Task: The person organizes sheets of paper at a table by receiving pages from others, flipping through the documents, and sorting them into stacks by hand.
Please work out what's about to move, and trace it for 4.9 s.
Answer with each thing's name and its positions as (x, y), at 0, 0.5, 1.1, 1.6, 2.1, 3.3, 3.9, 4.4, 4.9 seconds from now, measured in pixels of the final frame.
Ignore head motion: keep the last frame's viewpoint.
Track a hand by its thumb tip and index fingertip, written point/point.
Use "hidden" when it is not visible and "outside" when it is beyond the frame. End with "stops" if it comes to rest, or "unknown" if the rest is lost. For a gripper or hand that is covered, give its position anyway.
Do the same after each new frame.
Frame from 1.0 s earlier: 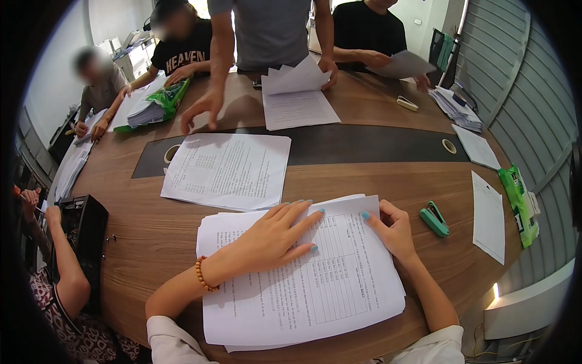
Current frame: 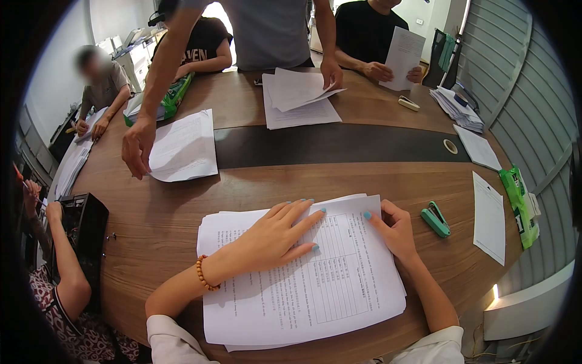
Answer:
sheaf of printed pages: (300, 97) (300, 97) (300, 97) (300, 97) (300, 97) (300, 97) (300, 97) (336, 176) (422, 134)

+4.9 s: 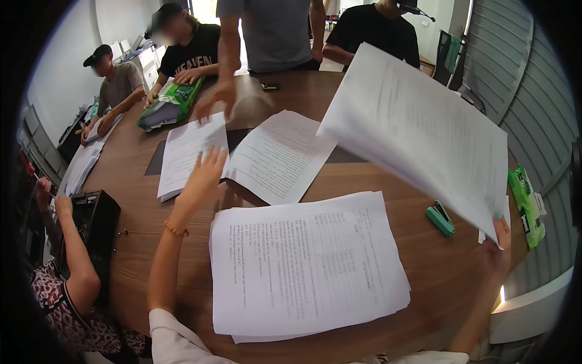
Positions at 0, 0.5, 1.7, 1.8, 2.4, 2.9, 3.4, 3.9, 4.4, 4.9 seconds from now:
sheaf of printed pages: (423, 132) (473, 151) (518, 227) (518, 231) (529, 210) (521, 216) (501, 206) (460, 205) (421, 211) (413, 190)
stapled printed document: (193, 153) (284, 136) (384, 134) (392, 134) (394, 161) (371, 125) (210, 191) (209, 265) (197, 219) (108, 229)
left hand: (220, 177)/(224, 154) (257, 95)/(255, 92) (440, 104)/(445, 99) (427, 101)/(433, 98) (350, 122)/(357, 119) (347, 66)/(321, 42) (129, 71)/(152, 19) (149, 239)/(154, 226) (145, 148)/(153, 134) (90, 266)/(94, 254)
right hand: (495, 220)/(491, 209) (503, 238)/(502, 228) (509, 300)/(507, 288) (510, 300)/(508, 288) (513, 295)/(515, 291) (507, 294)/(508, 288) (497, 274)/(495, 268) (486, 280)/(485, 269) (476, 281)/(475, 269) (469, 266)/(467, 251)

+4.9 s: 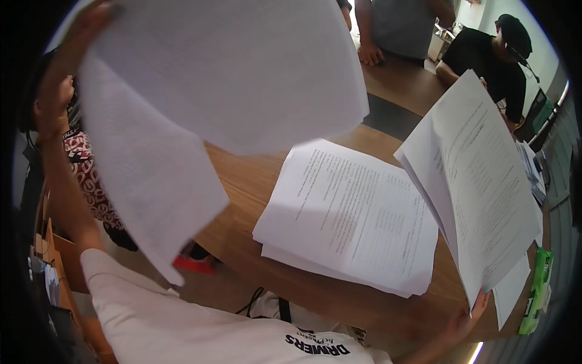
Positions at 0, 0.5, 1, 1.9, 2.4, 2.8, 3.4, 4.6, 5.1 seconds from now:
sheaf of printed pages: (475, 187) (477, 194) (439, 201) (439, 194) (412, 202) (407, 191) (393, 167) (374, 192) (406, 195)
stapled printed document: (209, 100) (285, 119) (267, 140) (269, 136) (243, 133) stops
left hand: (168, 124)/(176, 119) (270, 61)/(268, 64) (233, 100)/(236, 100) (281, 70)/(273, 65) (274, 134)/(283, 117) (288, 120)/(297, 114) (355, 184)/(364, 177) (344, 187)/(353, 181) (336, 175)/(352, 172)
right hand: (480, 295)/(484, 282) (483, 296)/(489, 287) (468, 291)/(469, 281) (467, 297)/(466, 286) (440, 290)/(437, 280) (437, 282)/(434, 272) (407, 274)/(416, 265) (442, 202)/(445, 187) (451, 198)/(452, 190)

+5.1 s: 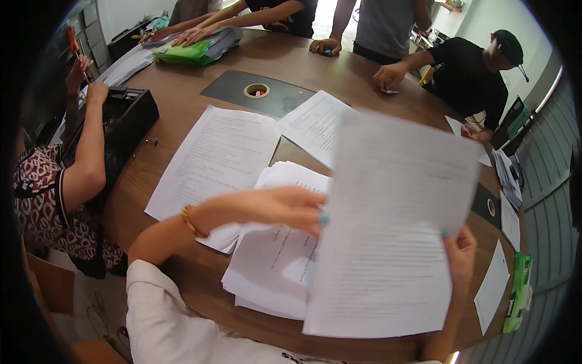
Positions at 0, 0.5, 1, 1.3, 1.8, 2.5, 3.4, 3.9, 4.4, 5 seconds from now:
sheaf of printed pages: (393, 227) (472, 217) (464, 212) (465, 217) (462, 214) (429, 226) (410, 231) (376, 249) (360, 258) (359, 255)
stapled printed document: (214, 164) (214, 164) (200, 152) (292, 118) (301, 184) (219, 165) (213, 170) stops
left hand: (322, 224)/(337, 212) (159, 211)/(139, 188) (135, 123)/(133, 121) (305, 188)/(309, 185) (340, 263)/(328, 266) (156, 130)/(154, 125) (374, 222)/(372, 219) (329, 210)/(332, 212) (296, 230)/(286, 226) (312, 232)/(318, 227)
right hand: (443, 231)/(443, 221) (497, 237)/(494, 227) (493, 236)/(490, 226) (493, 238)/(490, 227) (492, 237)/(488, 228) (471, 236)/(467, 229) (456, 248)/(454, 233) (425, 254)/(427, 233) (411, 259)/(416, 253) (423, 250)/(427, 257)

